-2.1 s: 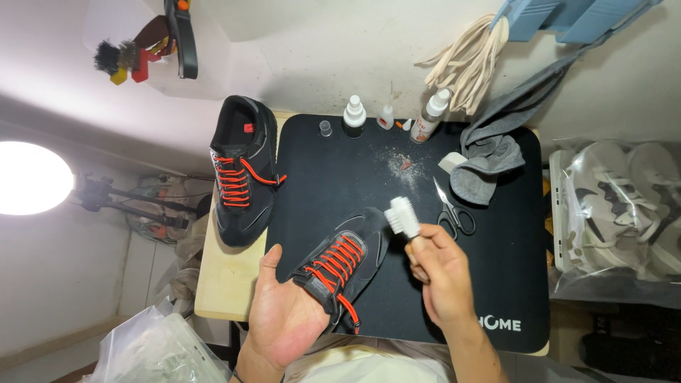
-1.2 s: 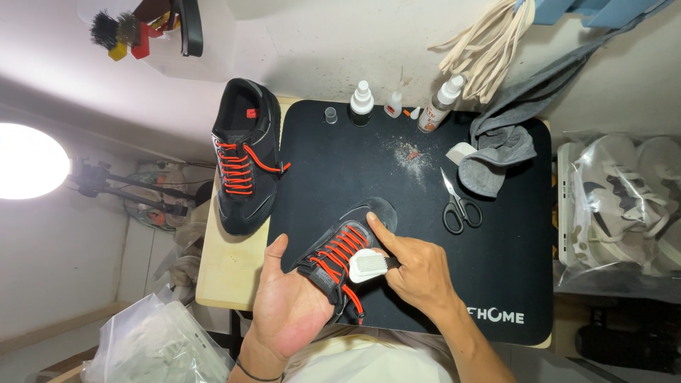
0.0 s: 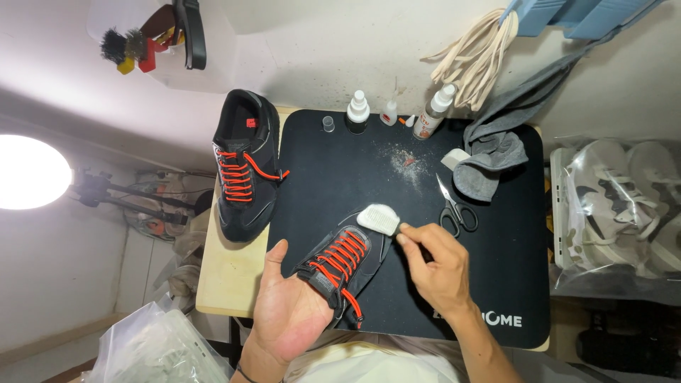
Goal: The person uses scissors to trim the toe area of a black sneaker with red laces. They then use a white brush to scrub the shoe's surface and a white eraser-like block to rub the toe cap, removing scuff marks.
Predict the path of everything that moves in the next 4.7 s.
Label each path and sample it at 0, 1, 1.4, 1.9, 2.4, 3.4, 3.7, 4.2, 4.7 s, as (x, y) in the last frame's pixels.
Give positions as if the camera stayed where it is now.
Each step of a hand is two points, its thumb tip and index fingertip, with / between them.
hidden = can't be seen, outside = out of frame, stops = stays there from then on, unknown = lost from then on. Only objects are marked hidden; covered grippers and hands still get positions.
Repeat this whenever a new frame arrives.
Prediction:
black sneaker with red laces: (340, 264) (338, 268) (342, 264) (337, 269) (340, 277) (340, 282) (344, 288) (343, 277) (343, 277)
white brush with black handle: (383, 221) (372, 229) (412, 200) (435, 197) (368, 223) (387, 220) (408, 201) (408, 187) (407, 181)
left hand: (285, 239)/(349, 238) (285, 241)/(349, 239) (286, 241)/(349, 239) (283, 268)/(328, 266) (371, 303)/(318, 239) (378, 306)/(327, 267) (371, 288)/(335, 272) (364, 197)/(339, 212) (361, 165)/(348, 173)
right hand: (401, 238)/(401, 236) (404, 236)/(401, 231) (418, 225)/(417, 223) (451, 222)/(454, 204) (397, 232)/(392, 222) (408, 208)/(414, 211) (432, 187)/(435, 193) (435, 184)/(439, 190) (433, 176)/(436, 181)

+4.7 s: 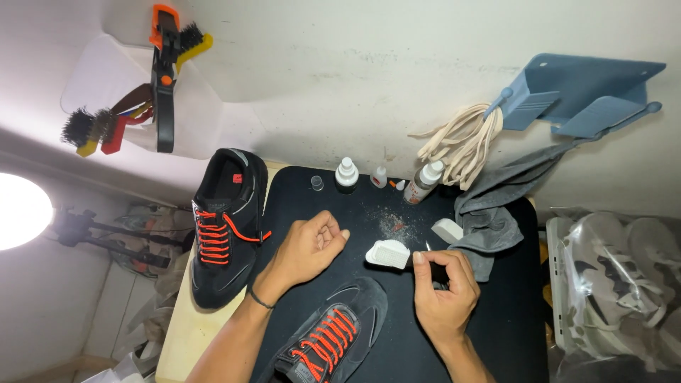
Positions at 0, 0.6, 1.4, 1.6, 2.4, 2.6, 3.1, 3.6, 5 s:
black sneaker with red laces: (322, 349) (322, 349) (322, 349) (322, 349) (322, 349) (322, 349) (322, 349) (319, 365) (306, 326)
white brush with black handle: (393, 255) (395, 259) (392, 271) (388, 273) (388, 272) (389, 269) (387, 280) (395, 295) (379, 300)
left hand: (346, 232)/(332, 239) (342, 240)/(330, 247) (342, 244)/(331, 249) (339, 243)/(333, 244) (342, 248)/(336, 243) (344, 248)/(332, 251) (341, 254)/(338, 250) (343, 322)/(347, 293) (332, 279)/(348, 274)
right hand: (419, 252)/(423, 258) (422, 259)/(426, 263) (419, 270)/(423, 276) (415, 267)/(418, 277) (414, 268)/(417, 278) (415, 272)/(419, 278) (409, 274)/(414, 281) (416, 281)/(420, 287) (392, 278)/(396, 284)

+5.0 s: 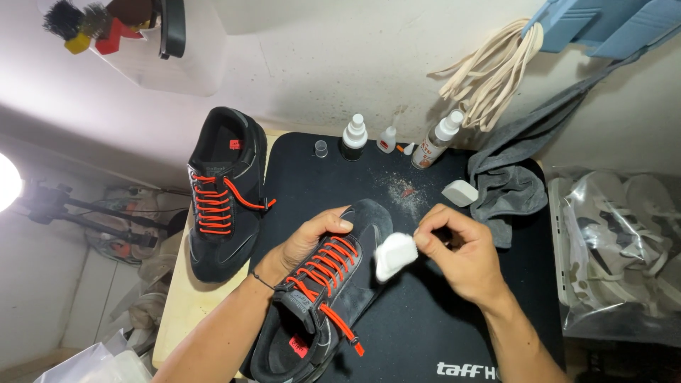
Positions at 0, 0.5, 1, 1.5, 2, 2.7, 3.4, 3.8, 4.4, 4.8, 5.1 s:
black sneaker with red laces: (317, 289) (316, 292) (314, 291) (307, 291) (301, 283) (307, 270) (309, 276) (308, 278) (322, 282) (346, 294) (345, 294)
white brush with black handle: (399, 254) (399, 223) (387, 271) (399, 199) (373, 242) (391, 180) (382, 213) (376, 246) (385, 225) (405, 204) (405, 214)
left hand: (346, 236)/(363, 231) (343, 235)/(347, 234) (343, 234)/(344, 234) (326, 232)/(322, 233) (328, 218)/(309, 223) (332, 206)/(313, 212) (333, 210)/(313, 216) (335, 213)/(316, 219) (347, 229)/(340, 229) (361, 235)/(373, 226) (359, 229)/(372, 218)
right hand: (412, 230)/(416, 237) (413, 217)/(416, 222) (397, 232)/(405, 234) (409, 199)/(411, 205) (382, 218)/(389, 220) (407, 184)/(405, 193) (394, 195)/(397, 201) (389, 205)/(396, 212) (402, 198)/(408, 203) (428, 190)/(431, 198) (426, 196)/(430, 205)

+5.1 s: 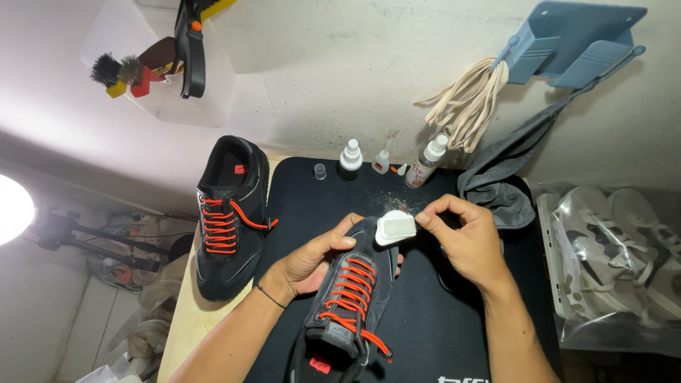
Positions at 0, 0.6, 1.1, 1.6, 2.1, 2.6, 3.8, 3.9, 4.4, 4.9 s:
black sneaker with red laces: (345, 303) (352, 304) (355, 302) (354, 301) (357, 302) stops
white brush with black handle: (399, 228) (397, 219) (386, 229) (390, 248) (406, 209) (384, 237) (383, 244) (400, 205) (385, 244) (412, 213)
left hand: (356, 242)/(369, 232) (346, 220)/(367, 228) (350, 221)/(370, 227) (349, 221)/(373, 223) stops
right hand: (417, 210)/(421, 218) (417, 213)/(417, 221) (404, 216)/(408, 225) (406, 224)/(411, 231) (425, 205)/(425, 215) (403, 221)/(408, 227) (404, 218)/(409, 225) (419, 204)/(420, 212) (408, 214)/(412, 220) (423, 215)/(429, 210)

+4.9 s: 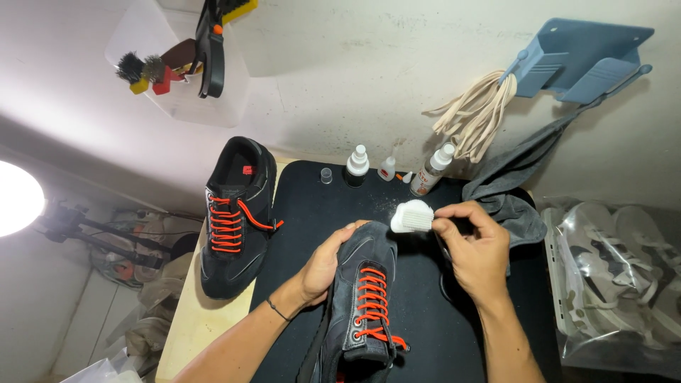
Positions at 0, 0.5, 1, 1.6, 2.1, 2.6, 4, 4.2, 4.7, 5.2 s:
black sneaker with red laces: (361, 306) (360, 306) (371, 311) (373, 315) (374, 320) (374, 320) (385, 323) stops
white brush with black handle: (415, 218) (397, 216) (403, 236) (400, 215) (380, 279) (403, 221) (400, 255) (410, 221) (389, 280) (402, 239)
left hand: (355, 221)/(379, 223) (353, 224)/(380, 223) (356, 229)/(383, 223) (359, 235)/(384, 228) (358, 235)/(383, 232) (358, 236)/(384, 228) (373, 306)/(386, 232) stops
right hand: (426, 220)/(432, 216) (409, 222)/(415, 220) (415, 233)/(416, 232) (418, 227)/(418, 229) (403, 259)/(405, 257) (420, 232)/(424, 235) (421, 247)/(424, 247) (425, 232)/(427, 231) (412, 258)/(416, 259) (424, 241)/(427, 242)

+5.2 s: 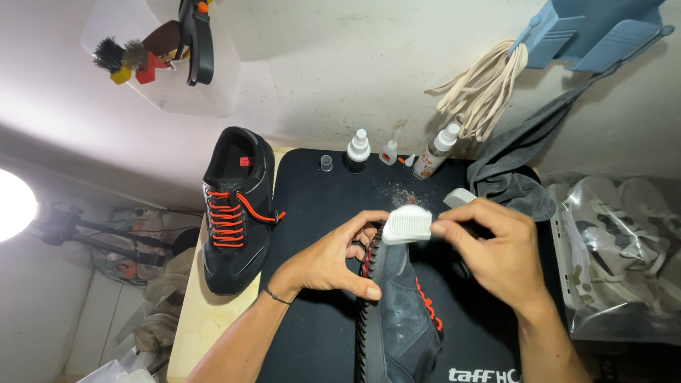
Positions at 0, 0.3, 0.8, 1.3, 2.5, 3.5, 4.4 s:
white brush with black handle: (411, 226) (416, 220) (410, 235) (411, 250) (417, 213) (411, 251) (416, 251)
right hand: (434, 226)/(437, 227) (439, 225)/(444, 224) (430, 235)/(434, 235) (428, 238)/(431, 235) (434, 215)/(437, 216) (430, 240)/(433, 240) (442, 244)/(443, 243)

